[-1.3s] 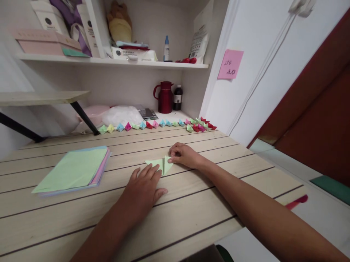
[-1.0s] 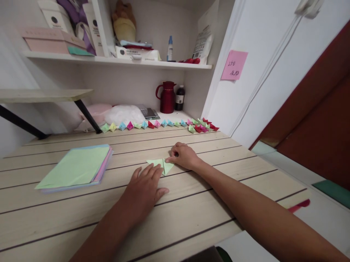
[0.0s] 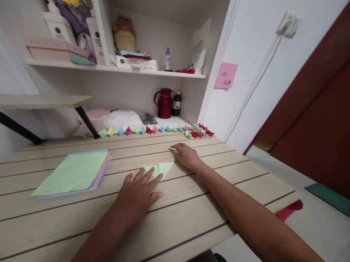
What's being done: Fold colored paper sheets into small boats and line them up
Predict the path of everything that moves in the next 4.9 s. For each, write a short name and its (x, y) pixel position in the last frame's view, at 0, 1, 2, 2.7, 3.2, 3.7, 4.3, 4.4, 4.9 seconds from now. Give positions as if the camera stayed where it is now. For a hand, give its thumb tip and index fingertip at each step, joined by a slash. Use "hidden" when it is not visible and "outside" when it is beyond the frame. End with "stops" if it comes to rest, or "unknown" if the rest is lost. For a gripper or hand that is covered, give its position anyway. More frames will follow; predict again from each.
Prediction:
light green folded paper sheet: (160, 170) (159, 175) (156, 170) (165, 153) (164, 154) (164, 155) (163, 154) (165, 156) (163, 162)
left hand: (158, 193)/(162, 177) (157, 191)/(162, 181) (148, 180)/(154, 178) (160, 157)/(157, 157) (160, 157)/(155, 156) (159, 158)/(155, 160) (156, 154)/(151, 163) (157, 154)/(152, 164) (159, 154)/(158, 162)
right hand: (173, 158)/(169, 149) (160, 171)/(162, 168) (156, 171)/(160, 167) (165, 148)/(170, 153) (165, 148)/(168, 154) (163, 151)/(168, 156) (175, 141)/(165, 142) (173, 144)/(163, 144) (170, 149)/(161, 151)

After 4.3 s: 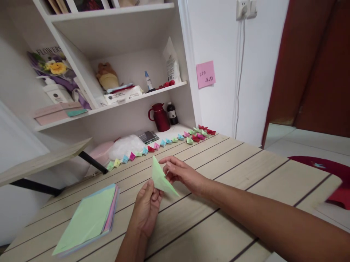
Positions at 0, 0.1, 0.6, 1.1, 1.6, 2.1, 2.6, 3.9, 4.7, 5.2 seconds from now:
light green folded paper sheet: (161, 179) (163, 181) (163, 188) (160, 186) (160, 186) (162, 186) (167, 193) (172, 190) (173, 196) (174, 197)
left hand: (155, 180)/(153, 191) (156, 181)/(154, 192) (158, 179)/(160, 187) (157, 179)/(159, 183) (156, 179)/(159, 181) (153, 178)/(154, 186) (159, 181)/(160, 184) (164, 191)/(161, 181) (165, 198)/(166, 186) (165, 203)/(169, 190)
right hand: (167, 163)/(161, 165) (164, 168)/(159, 168) (162, 175)/(158, 176) (163, 184)/(157, 175) (163, 190)/(156, 175) (165, 186)/(157, 167) (166, 190)/(159, 176) (171, 187)/(172, 184) (177, 188)/(172, 189) (184, 189)/(176, 191)

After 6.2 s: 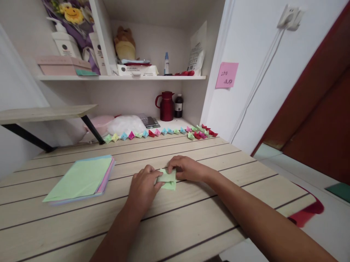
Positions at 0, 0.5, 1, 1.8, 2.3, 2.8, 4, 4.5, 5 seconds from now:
left hand: (160, 183)/(163, 176) (158, 183)/(162, 182) (158, 176)/(159, 180) (156, 182)/(158, 180) (156, 179)/(160, 176) (158, 174)/(160, 177) (147, 187)/(163, 185) (160, 175)/(155, 176) (151, 180)/(154, 182)
right hand: (178, 176)/(168, 175) (177, 179)/(172, 176) (173, 175)/(176, 173) (172, 183)/(169, 176) (176, 172)/(172, 170) (170, 173)/(172, 171) (172, 169)/(168, 169) stops

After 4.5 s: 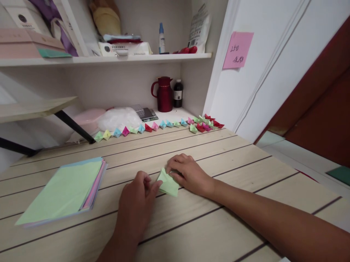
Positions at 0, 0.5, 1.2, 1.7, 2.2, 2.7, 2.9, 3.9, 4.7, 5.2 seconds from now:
light green folded paper sheet: (168, 183) (166, 184) (168, 184) (166, 184) (169, 182) (168, 183) (168, 183) (168, 192) (163, 188) (163, 179)
left hand: (158, 182)/(152, 184) (148, 188)/(152, 191) (143, 196)/(163, 181) (142, 192)/(152, 183) (167, 209)/(170, 185) (166, 212)/(171, 187) (166, 212)/(170, 187) (156, 193)/(162, 186) (162, 186)/(149, 163) (171, 193)/(168, 181)
right hand: (173, 174)/(168, 174) (173, 175)/(168, 174) (173, 176)/(168, 174) (173, 176)/(167, 174) (175, 169)/(171, 170) (174, 179)/(177, 177) (174, 179)/(177, 178) (173, 188)/(175, 182) (168, 193)/(168, 179) (169, 186)/(173, 180)

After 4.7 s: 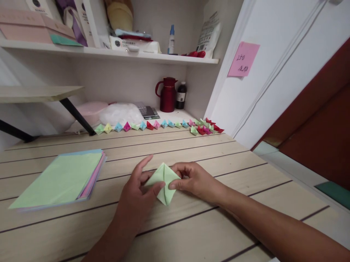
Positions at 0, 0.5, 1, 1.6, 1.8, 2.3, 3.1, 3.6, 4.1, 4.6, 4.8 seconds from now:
light green folded paper sheet: (164, 183) (164, 173) (167, 172) (172, 182) (168, 186) (164, 181) (164, 176) (167, 174) stops
left hand: (162, 181)/(150, 158) (171, 188)/(168, 176) (158, 179)/(157, 192) (155, 185)/(162, 182) (154, 186)/(158, 189) (156, 187)/(158, 191) (154, 182)/(151, 188) (159, 192)/(165, 180) (161, 191)/(168, 179) (169, 198)/(174, 179) (168, 197)/(173, 179)
right hand: (169, 188)/(169, 175) (171, 180)/(174, 176) (169, 179)/(171, 165) (176, 175)/(167, 170) (173, 182)/(162, 179) (171, 186)/(169, 186) (169, 177)/(170, 173) (175, 176)/(172, 168) (183, 177)/(173, 177) (197, 176)/(187, 179) (193, 172)/(185, 169)

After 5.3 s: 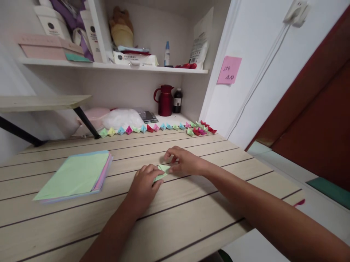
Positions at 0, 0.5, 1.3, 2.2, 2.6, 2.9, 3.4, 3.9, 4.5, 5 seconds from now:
light green folded paper sheet: (162, 172) (161, 173) (159, 166) (157, 158) (162, 162) (164, 166) (166, 169) (166, 167) (165, 167) (164, 175)
left hand: (161, 180)/(165, 175) (156, 173)/(159, 167) (153, 170)/(154, 172) (155, 163)/(153, 164) (157, 164)/(156, 169) (159, 166)/(159, 172) (161, 167)/(161, 173) (162, 166)/(162, 171) (160, 165)/(161, 165) (160, 165)/(164, 165)
right hand: (171, 173)/(165, 163) (168, 176)/(162, 169) (164, 171)/(166, 170) (167, 159)/(165, 164) (170, 153)/(164, 158) (166, 160)/(163, 164) (168, 158)/(166, 168) (166, 162)/(163, 159) (166, 170)/(167, 165) (167, 172)/(161, 168)

